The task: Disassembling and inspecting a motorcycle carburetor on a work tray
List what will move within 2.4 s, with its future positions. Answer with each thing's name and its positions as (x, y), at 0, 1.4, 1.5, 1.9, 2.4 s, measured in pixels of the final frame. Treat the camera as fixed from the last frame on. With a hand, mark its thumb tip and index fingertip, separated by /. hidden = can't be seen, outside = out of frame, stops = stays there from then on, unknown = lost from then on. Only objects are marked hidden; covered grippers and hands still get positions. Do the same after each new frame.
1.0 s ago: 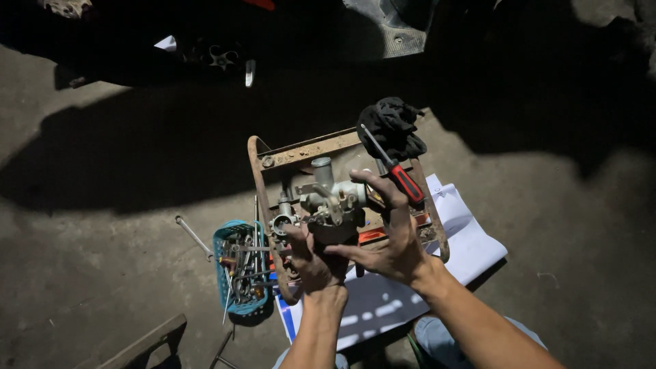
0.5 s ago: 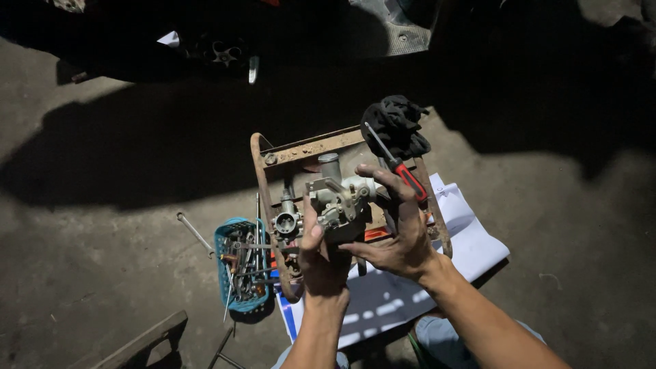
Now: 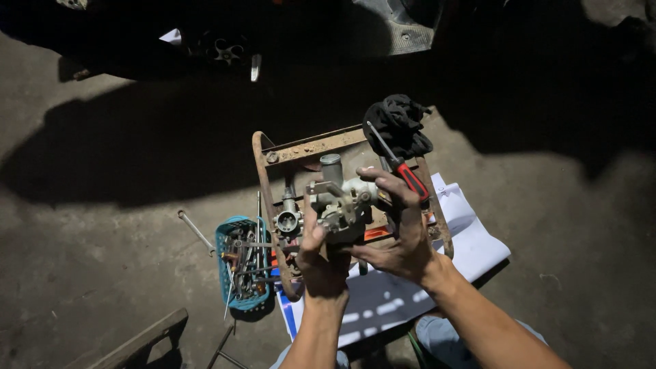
left hand: (323, 229)/(311, 179) (325, 250)/(333, 193) (310, 249)/(336, 198) (299, 225)/(336, 197) (322, 231)/(331, 178)
right hand: (336, 242)/(377, 178) (352, 246)/(374, 214) (359, 258)/(379, 215) (352, 249)/(381, 205) (342, 252)/(384, 181)

